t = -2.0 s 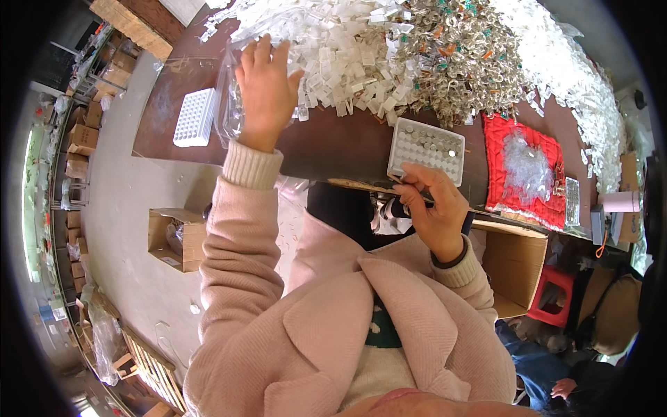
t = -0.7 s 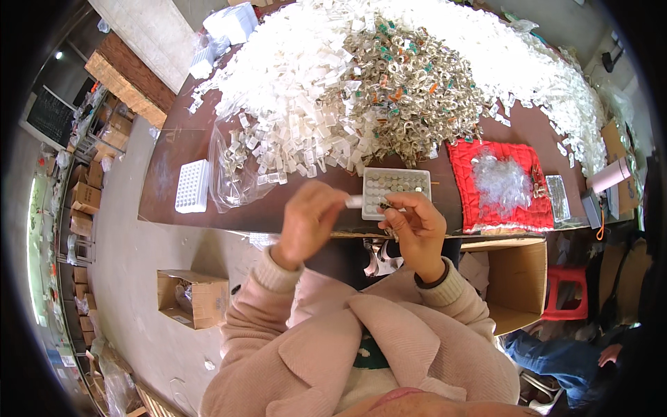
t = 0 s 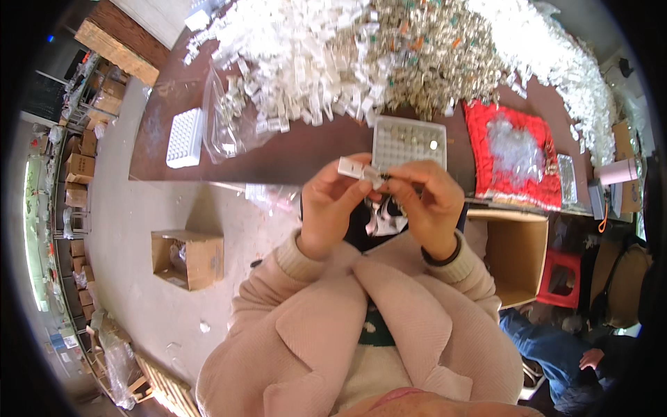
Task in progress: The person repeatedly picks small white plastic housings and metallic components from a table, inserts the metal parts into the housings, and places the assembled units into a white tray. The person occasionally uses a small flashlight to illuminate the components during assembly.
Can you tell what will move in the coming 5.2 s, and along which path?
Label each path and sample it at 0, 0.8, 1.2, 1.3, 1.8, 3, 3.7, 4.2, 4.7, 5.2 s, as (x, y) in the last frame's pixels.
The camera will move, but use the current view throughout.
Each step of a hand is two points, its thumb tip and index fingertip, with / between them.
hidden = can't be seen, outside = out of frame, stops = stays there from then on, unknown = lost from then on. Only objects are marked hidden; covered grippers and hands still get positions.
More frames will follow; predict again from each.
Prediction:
white plastic housing with key clasp: (362, 172) (354, 174) (356, 168) (356, 168) (353, 170) (370, 162) (375, 168) (375, 172) (371, 166) (372, 165)
small green circuit insert: (385, 177) (364, 184) (366, 181) (368, 183) hidden hidden hidden hidden hidden hidden
left hand: (367, 184)/(367, 159) (360, 191)/(348, 172) (358, 187)/(347, 175) (359, 188)/(347, 176) (352, 187)/(342, 177) (361, 174)/(360, 162) (366, 180)/(366, 169) (365, 179)/(366, 170) (362, 175)/(363, 166) (362, 172)/(363, 164)
right hand: (392, 185)/(393, 170) (374, 198)/(370, 179) (374, 190)/(377, 174) (378, 189)/(383, 177) (370, 195)/(370, 178) (399, 160)/(398, 152) (390, 178)/(384, 169) (389, 176)/(386, 168) (394, 173)/(387, 160) (427, 150)/(428, 140)

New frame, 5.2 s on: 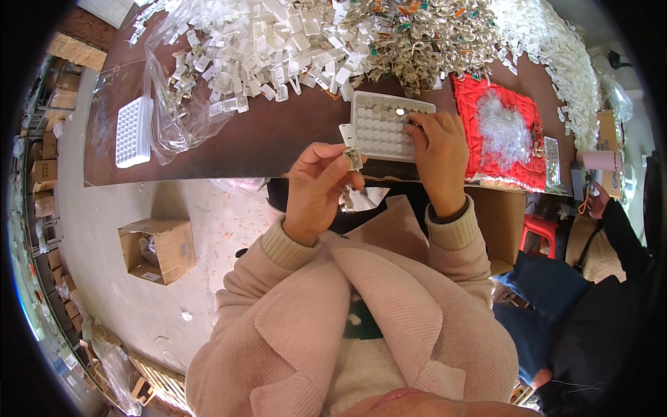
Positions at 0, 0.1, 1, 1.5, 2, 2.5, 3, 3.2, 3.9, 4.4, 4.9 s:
white plastic housing with key clasp: (351, 150) (352, 151) (353, 159) (365, 176) (356, 179) (384, 191) (386, 186) (390, 189) (379, 189) (360, 180) (293, 174)
left hand: (340, 159)/(340, 149) (341, 160)/(342, 149) (343, 170)/(343, 159) (346, 177)/(352, 170) (336, 172)/(349, 163) (367, 182)/(372, 178) (374, 180)/(379, 175) (377, 185)/(382, 174) (370, 186)/(369, 174) (349, 177)/(350, 160) (290, 153)/(298, 146)
right hand: (413, 128)/(415, 118) (413, 127)/(416, 117) (370, 182)/(368, 167) (375, 162)/(369, 149) (367, 190)/(366, 181) (431, 183)/(433, 168) (487, 163)/(488, 157) (477, 171)/(481, 161) (398, 197)/(394, 179) (379, 179)/(379, 170) (317, 74)/(311, 72)

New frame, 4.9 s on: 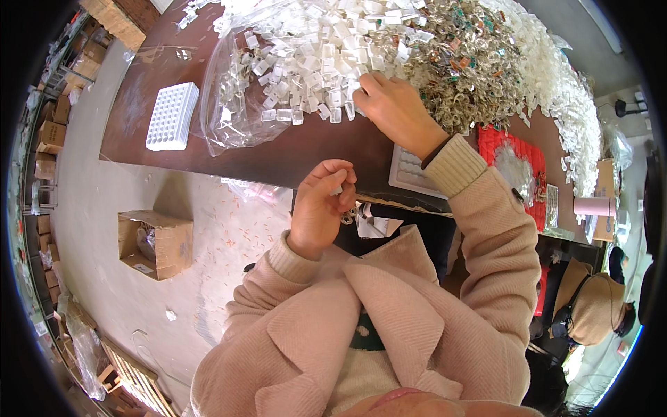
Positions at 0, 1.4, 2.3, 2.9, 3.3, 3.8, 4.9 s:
white plastic housing with key clasp: hidden hidden (407, 196) (392, 206) (391, 200) (397, 199) (389, 178)
small green circuit insert: hidden (412, 189) (428, 205) (409, 217) (403, 217) (409, 216) hidden
left hand: (339, 172)/(346, 167) (372, 138)/(363, 123) (404, 211)/(404, 196) (397, 222)/(389, 207) (392, 218)/(383, 205) (394, 217)/(385, 203) (380, 189)/(379, 177)
right hand: (369, 104)/(364, 102) (417, 197)/(419, 184) (435, 211)/(435, 200) (417, 223)/(421, 211) (410, 227)/(410, 215) (415, 217)/(424, 213) (449, 171)/(447, 162)

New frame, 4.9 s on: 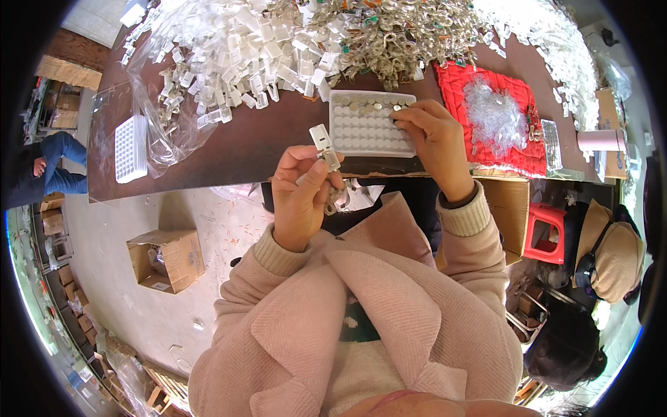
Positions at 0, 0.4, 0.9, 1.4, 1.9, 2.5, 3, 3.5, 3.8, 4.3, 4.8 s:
white plastic housing with key clasp: (326, 150) (341, 147) (342, 151) (344, 160) (338, 154) (347, 157) (339, 161) (339, 177) (339, 182) (365, 184) (365, 185)
left hand: (318, 164)/(315, 152) (330, 163)/(326, 149) (335, 169)/(332, 154) (331, 166)/(336, 158) (325, 162)/(327, 155) (333, 165)/(338, 158) (326, 168)/(330, 159) (318, 175)/(333, 166) (319, 172)/(340, 166) (350, 179)/(357, 176) (351, 181)/(358, 174)
right hand: (406, 124)/(400, 115) (385, 143)/(380, 133) (360, 166)/(353, 157) (358, 165)/(351, 156) (419, 125)/(419, 112) (363, 164)/(360, 159) (354, 174)/(355, 146) (349, 190)/(345, 176) (351, 190)/(348, 182) (478, 151)/(483, 139) (477, 146)/(478, 142)

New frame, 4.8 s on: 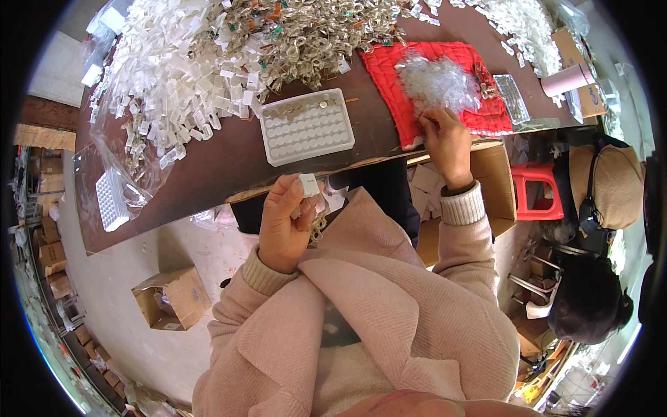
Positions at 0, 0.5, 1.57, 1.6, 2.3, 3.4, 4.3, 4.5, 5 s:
white plastic housing with key clasp: (308, 186) (308, 186) (312, 190) (311, 190) (305, 190) (219, 210) hidden hidden hidden
white plastic housing with key clasp: hidden hidden hidden hidden hidden hidden (203, 168) (207, 171) (217, 170)
left hand: (292, 185)/(300, 177) (292, 185)/(299, 180) (296, 190)/(301, 179) (296, 189)/(301, 179) (292, 192)/(294, 183) (206, 189)/(212, 185) (206, 176)/(212, 172) (208, 181)/(212, 170) (217, 183)/(220, 169)
right hand: (426, 119)/(427, 115) (430, 114)/(431, 109) (438, 112)/(439, 108) (441, 112)/(442, 107) (318, 179)/(313, 175) (220, 124)/(225, 119) (202, 112)/(202, 107) (227, 37)/(214, 28) (239, 37)/(229, 26)

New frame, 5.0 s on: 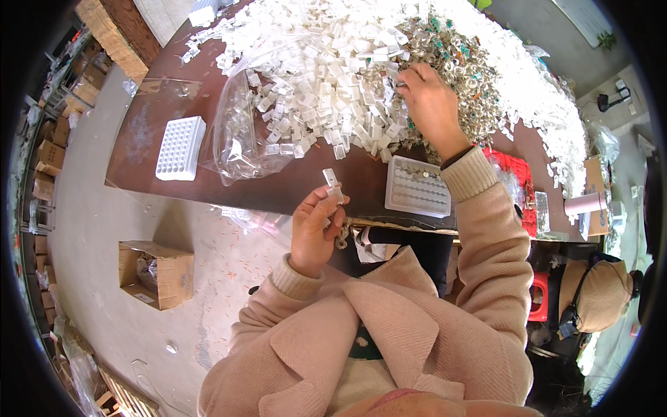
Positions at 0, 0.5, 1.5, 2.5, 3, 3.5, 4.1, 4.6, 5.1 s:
white plastic housing with key clasp: (333, 187) (333, 184) (344, 200) (354, 208) (355, 210) (367, 210) (371, 204) (376, 199) (383, 202)
small green circuit insert: hidden (374, 102) (371, 204) (367, 220) hidden hidden hidden hidden hidden
left hand: (331, 198)/(335, 187) (331, 194)/(338, 185) (348, 215)/(343, 196) (358, 226)/(343, 216) (355, 226)/(342, 217) (363, 225)/(356, 216) (363, 215)/(361, 207) (368, 210)/(366, 200) (376, 214)/(374, 204)
right hand: (400, 88)/(400, 75) (383, 109)/(381, 100) (384, 211)/(384, 203) (373, 230)/(375, 216) (378, 226)/(389, 217) (382, 237)/(380, 219) (418, 176)/(417, 169) (416, 183)/(415, 175) (399, 213)/(396, 203)

